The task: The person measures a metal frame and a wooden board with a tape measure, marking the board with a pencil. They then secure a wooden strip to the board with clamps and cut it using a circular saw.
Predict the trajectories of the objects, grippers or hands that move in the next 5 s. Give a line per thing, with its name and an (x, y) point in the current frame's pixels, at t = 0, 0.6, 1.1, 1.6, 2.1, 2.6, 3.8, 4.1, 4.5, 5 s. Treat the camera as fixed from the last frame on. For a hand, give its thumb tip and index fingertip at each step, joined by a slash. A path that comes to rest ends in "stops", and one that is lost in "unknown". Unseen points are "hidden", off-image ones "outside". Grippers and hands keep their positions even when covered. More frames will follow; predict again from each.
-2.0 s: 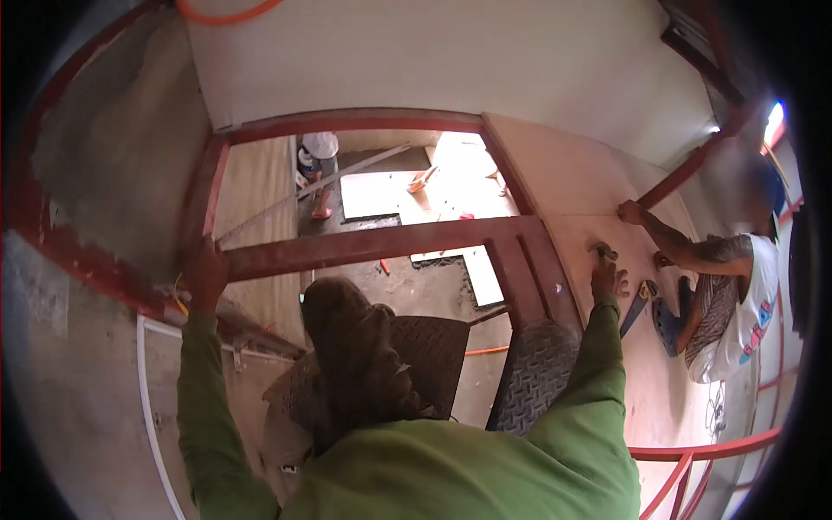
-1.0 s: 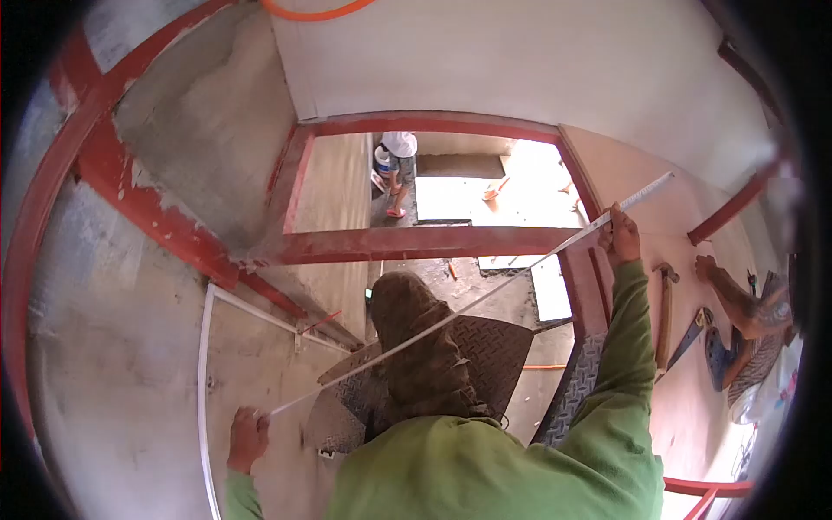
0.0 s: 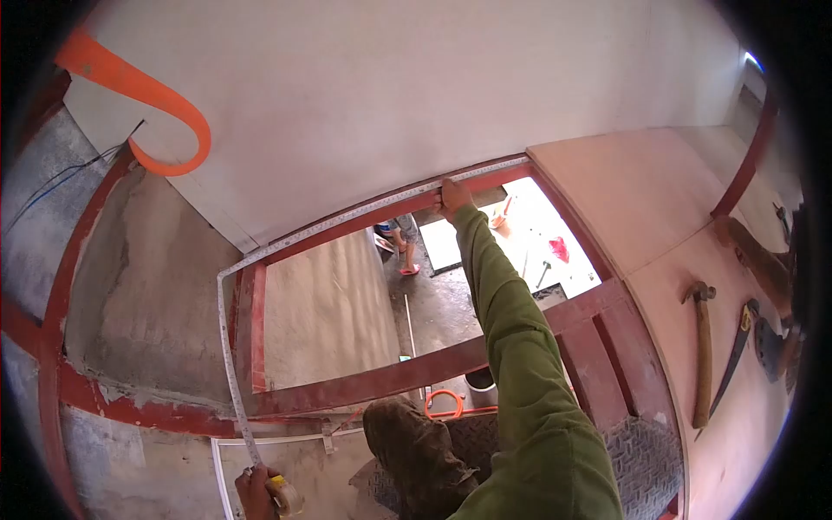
yellow tape measure: (283, 495) (291, 452) (282, 414) (273, 403) (280, 393) (272, 391) outside outside outside outside
left hand: (264, 468)/(273, 469) (276, 428)/(288, 441) (255, 386)/(264, 401) (250, 376)/(250, 392) (256, 365)/(254, 381) (247, 365)/(244, 376) outside outside outside outside
right hand: (443, 178)/(437, 186) (444, 174)/(436, 180) (448, 170)/(439, 176) (448, 171)/(436, 180) (447, 171)/(438, 177) (448, 170)/(436, 177) (526, 307)/(515, 310) (523, 305)/(512, 311) (522, 304)/(513, 309) (520, 311)/(515, 321)

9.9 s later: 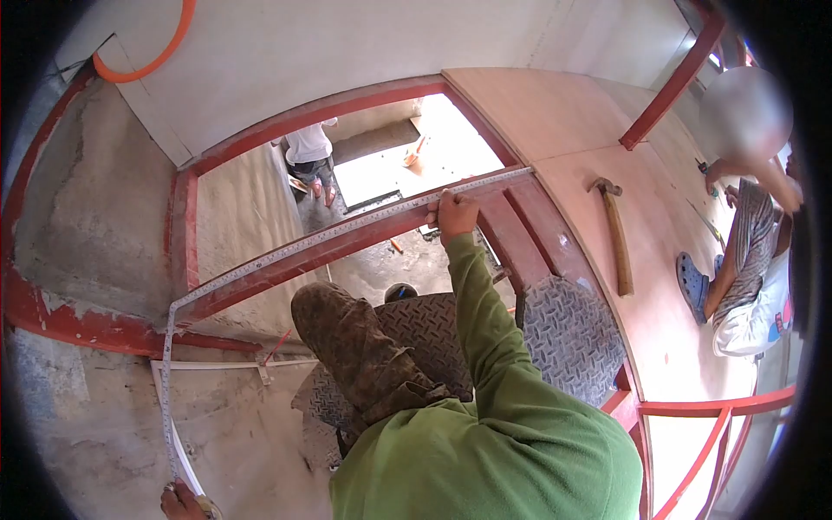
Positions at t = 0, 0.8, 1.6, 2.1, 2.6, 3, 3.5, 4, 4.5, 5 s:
left hand: (183, 486)/(183, 492) (183, 482)/(182, 487) (183, 482)/(178, 486) (175, 481)/(181, 494) (167, 468)/(171, 481) (172, 470)/(177, 484) (169, 470)/(166, 475) stops

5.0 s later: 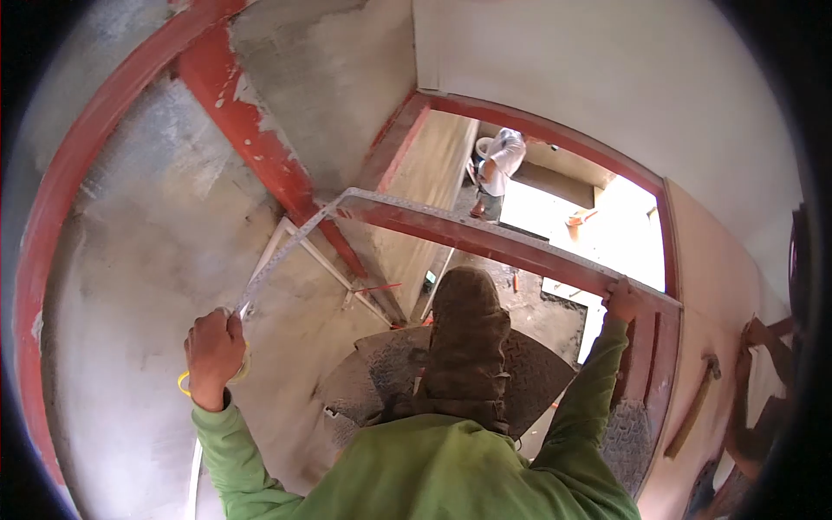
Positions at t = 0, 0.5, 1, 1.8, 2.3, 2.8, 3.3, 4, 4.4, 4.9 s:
yellow tape measure: (239, 361) (258, 370) (227, 367) (260, 346) (262, 359) (260, 352) (254, 340) (258, 341) (262, 339) (268, 336)
left hand: (236, 319)/(227, 325) (232, 313)/(221, 314) (231, 321)/(222, 318) (244, 294)/(233, 296) (239, 300)/(228, 304) (243, 299)/(231, 305) (251, 297)/(241, 305) (250, 296)/(243, 302) (253, 294)/(246, 300) (241, 289)/(233, 291)
right hand: (625, 275)/(618, 285) (623, 276)/(615, 284) (600, 288)/(605, 282) (621, 277)/(613, 282) stops

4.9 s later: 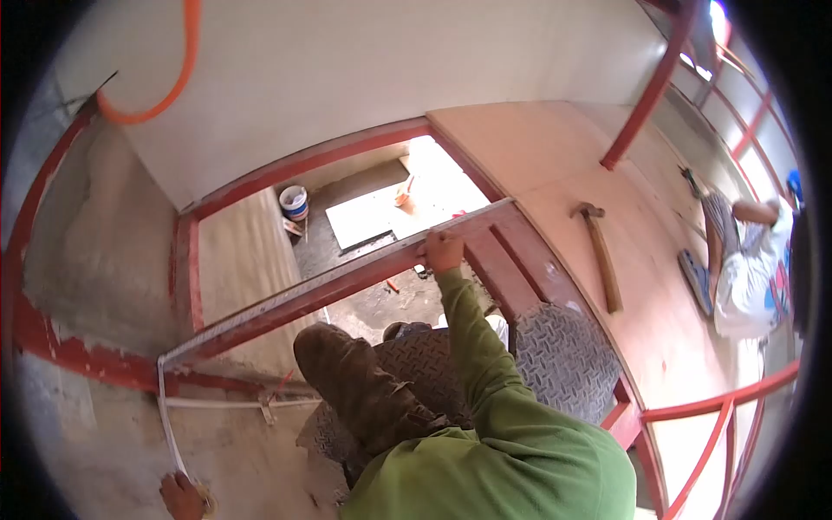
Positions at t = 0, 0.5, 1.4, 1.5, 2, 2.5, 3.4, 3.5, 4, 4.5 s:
yellow tape measure: (203, 498) (200, 495) (215, 486) (222, 482) (267, 487) (268, 500) (250, 497) (247, 496) outside (241, 491)
left hand: (174, 475)/(172, 480) (189, 485)/(179, 484) (198, 469)/(206, 478) (213, 468)/(221, 479) (265, 460)/(267, 465) (262, 474)/(268, 482) (248, 470)/(254, 484) (245, 469)/(251, 480) (243, 503)/(247, 512) (215, 466)/(228, 477)
right hand: (430, 230)/(426, 246) (431, 229)/(427, 247) (431, 233)/(426, 246) (433, 234)/(428, 247) (380, 298)/(373, 308) (396, 517)/(405, 513) outside (364, 507)/(387, 491) (394, 299)/(386, 304) (409, 261)/(401, 273)

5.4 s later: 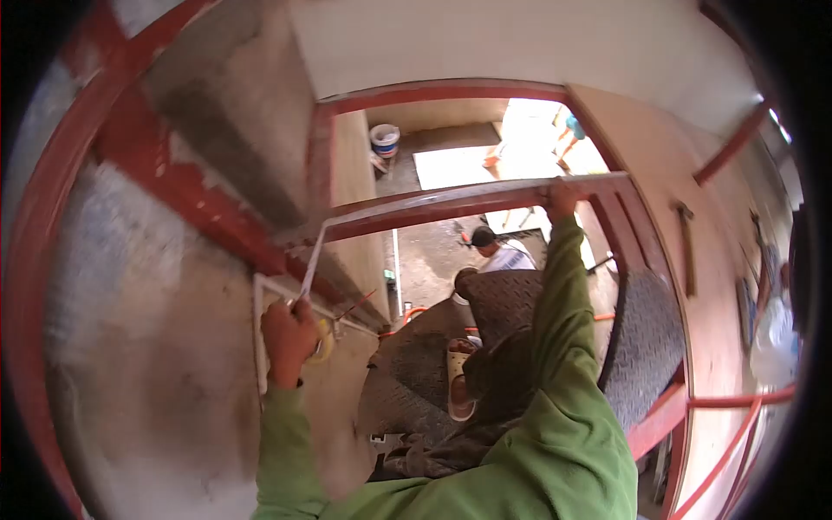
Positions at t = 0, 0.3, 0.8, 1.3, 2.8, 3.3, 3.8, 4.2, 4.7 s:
yellow tape measure: (320, 341) (300, 314) (301, 306) (301, 300) (293, 292) (298, 353) (424, 493) (426, 466) (399, 443)
left hand: (302, 300)/(297, 313) (285, 275)/(279, 284) (291, 267)/(283, 272) (292, 262)/(285, 268) (287, 254)/(277, 258) (291, 309)/(288, 311) (429, 442)/(429, 443) (442, 434)/(440, 441) (401, 415)/(401, 420)
right hand: (539, 194)/(540, 190) (551, 180)/(549, 182) (553, 176)/(547, 181) (552, 171)/(545, 177) (551, 174)/(544, 179) (571, 188)/(568, 198) (567, 445)/(551, 439) outside outside/(650, 504)

